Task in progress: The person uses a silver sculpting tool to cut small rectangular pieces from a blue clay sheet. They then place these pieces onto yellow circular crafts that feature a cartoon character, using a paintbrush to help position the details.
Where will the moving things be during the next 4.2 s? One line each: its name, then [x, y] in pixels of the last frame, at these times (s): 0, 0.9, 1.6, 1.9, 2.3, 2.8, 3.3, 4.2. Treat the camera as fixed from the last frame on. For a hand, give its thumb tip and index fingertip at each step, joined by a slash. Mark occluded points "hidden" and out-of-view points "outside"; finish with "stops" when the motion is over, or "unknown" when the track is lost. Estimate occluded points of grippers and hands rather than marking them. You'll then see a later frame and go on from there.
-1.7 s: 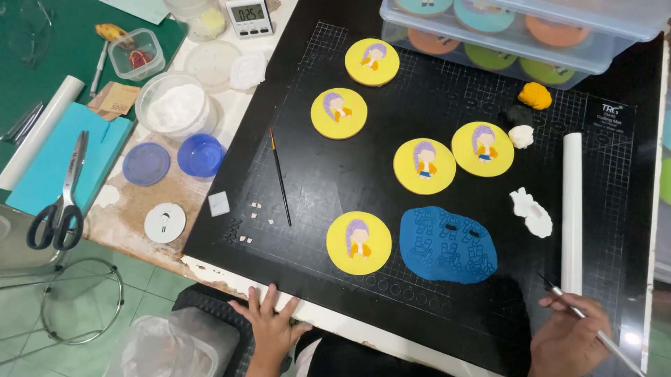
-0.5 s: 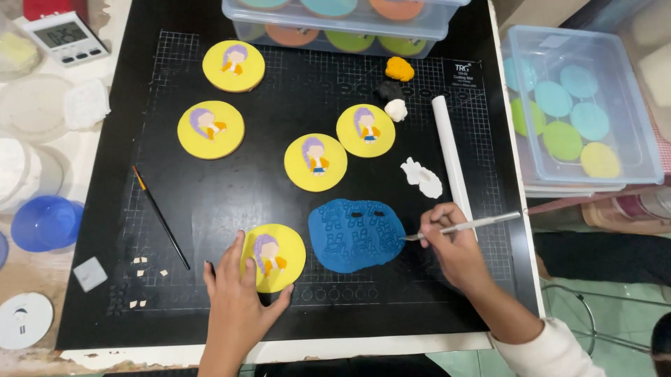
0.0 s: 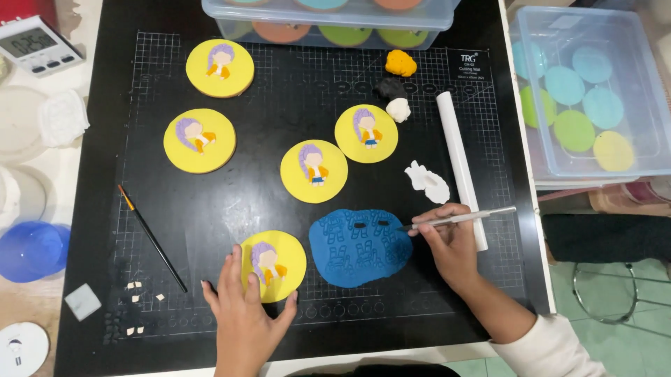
silver sculpting knife: [458, 219] [429, 260] [430, 263] [430, 262] [434, 252] [391, 205] [383, 208] [384, 214]
left hand: [292, 296]/[257, 267] [298, 298]/[258, 282] [297, 298]/[255, 262] [296, 297]/[247, 265] [295, 301]/[246, 268] [276, 297]/[223, 264] [235, 303]/[191, 275] [235, 300]/[196, 271]
right hand: [422, 226]/[436, 215] [395, 263]/[405, 255] [395, 266]/[405, 259] [395, 265]/[404, 256] [400, 256]/[408, 251] [361, 219]/[369, 207] [356, 220]/[356, 213] [352, 226]/[359, 218]

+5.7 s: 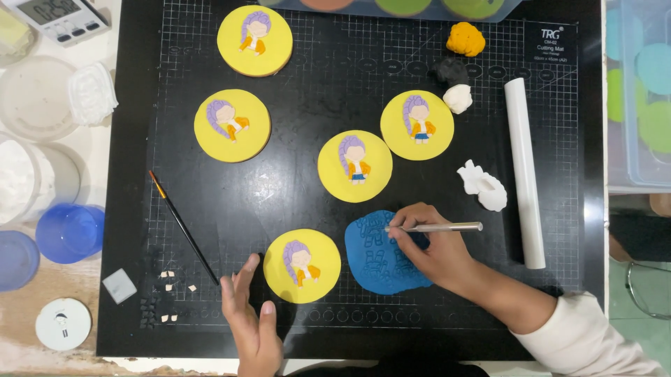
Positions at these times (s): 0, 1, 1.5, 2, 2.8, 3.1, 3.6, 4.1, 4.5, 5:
silver sculpting knife: [433, 227] [436, 227] [430, 232] [424, 232] [425, 235] [424, 235] [422, 238] [426, 236] [426, 238] [428, 245]
right hand: [393, 234]/[402, 229] [398, 232]/[406, 227] [396, 237]/[394, 214] [396, 240]/[399, 213] [397, 240]/[394, 223] [395, 240]/[391, 225] [392, 241]/[388, 229] stops

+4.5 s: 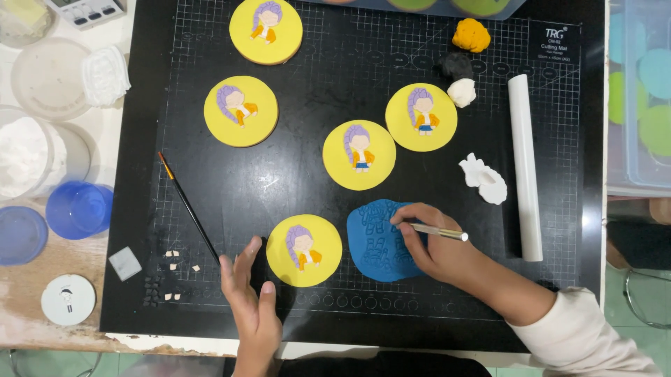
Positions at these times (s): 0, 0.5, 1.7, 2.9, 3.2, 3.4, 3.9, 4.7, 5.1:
silver sculpting knife: [429, 229] [430, 236] [422, 269] [426, 265] [429, 261] [431, 259] [433, 256] [438, 243] [440, 236]
right hand: [402, 227]/[394, 219] [402, 233]/[396, 222] [396, 268]/[399, 252] [401, 263]/[404, 252] [402, 256]/[409, 253] [404, 256]/[411, 251] [405, 255]/[411, 247] [413, 242]/[417, 236] [414, 236]/[419, 228]

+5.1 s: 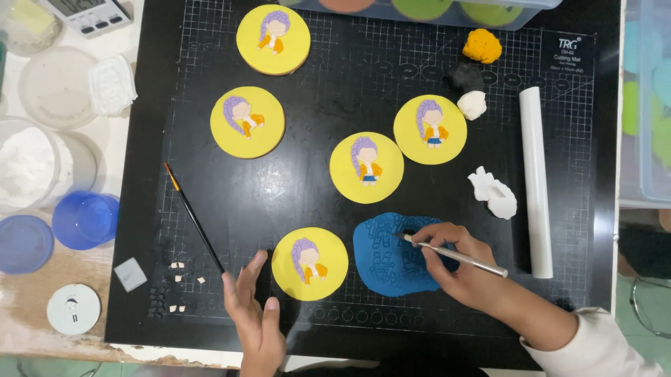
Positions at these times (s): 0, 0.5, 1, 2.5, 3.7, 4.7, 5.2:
silver sculpting knife: [452, 254] [430, 216] [423, 214] [409, 228] [425, 273] [454, 234] [452, 241]
right hand: [424, 253]/[430, 245] [405, 227]/[414, 209] [395, 224]/[407, 210] [389, 239]/[393, 206] [401, 270]/[392, 258] [429, 236]/[438, 224] [423, 240]/[426, 228]

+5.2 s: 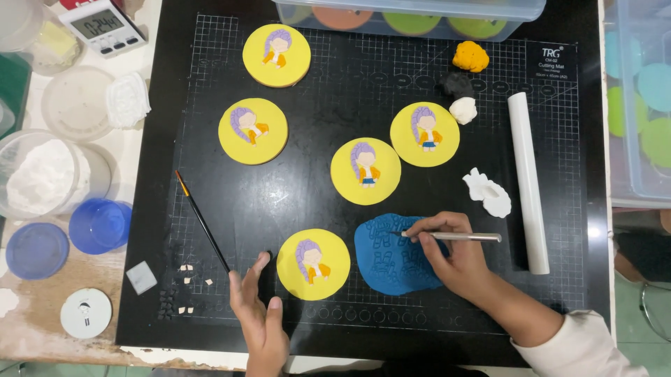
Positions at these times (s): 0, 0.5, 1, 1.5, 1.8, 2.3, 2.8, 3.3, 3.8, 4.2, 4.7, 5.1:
silver sculpting knife: [449, 236] [446, 237] [447, 234] [450, 225] [445, 225] [444, 221] [448, 220] [456, 223] [461, 225] [467, 225] [463, 227] [464, 237]
small blue clay piece: [386, 231] [386, 231] [386, 231] [386, 231] [385, 231] [393, 234] [393, 234] [384, 238] [379, 239] [343, 283] [322, 291] [323, 295]
left hand: [274, 298]/[234, 271] [272, 298]/[231, 270] [272, 299]/[233, 271] [272, 299]/[231, 271] [272, 298]/[232, 270] [297, 303]/[286, 271] [376, 253]/[380, 237] [377, 250]/[378, 242] [379, 246]/[375, 241] [347, 298]/[340, 291] [309, 318]/[319, 301] [303, 321]/[315, 293]
right hand: [421, 236]/[424, 225] [417, 238]/[419, 224] [421, 235]/[423, 222] [427, 228]/[431, 214] [421, 228]/[424, 213] [421, 225]/[422, 207] [428, 223]/[431, 205] [434, 224]/[438, 208] [437, 227]/[441, 210] [444, 226]/[447, 210] [442, 227]/[445, 210] [441, 237]/[446, 221]

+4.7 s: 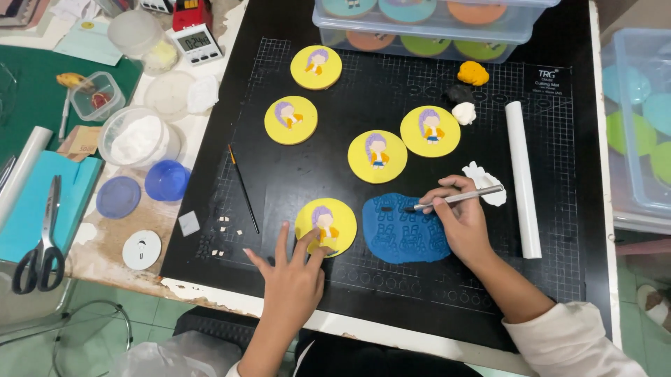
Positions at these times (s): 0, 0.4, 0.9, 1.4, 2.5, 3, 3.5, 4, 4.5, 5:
silver sculpting knife: [454, 199] [454, 206] [423, 242] [359, 255] [356, 260] [355, 258] [359, 266] [374, 269] [368, 308] [365, 312]
yellow disc with cartoon girl: [326, 227] [326, 227] [326, 227] [331, 236] [332, 243] stops
left hand: [316, 270]/[326, 254] [311, 272]/[323, 244] [336, 264]/[303, 218] [340, 266]/[313, 223] [331, 286]/[328, 265] [331, 286]/[328, 262] [331, 287]/[329, 263] [324, 282]/[324, 263] [307, 277]/[316, 265] [314, 282]/[326, 272]
right hand: [436, 198]/[439, 184] [434, 206]/[439, 192] [404, 241]/[399, 237] [346, 266]/[351, 257] [342, 265]/[346, 257] [341, 260]/[345, 257] [340, 273]/[349, 263] [367, 270]/[354, 256] [354, 310]/[356, 302] [353, 307]/[352, 302]

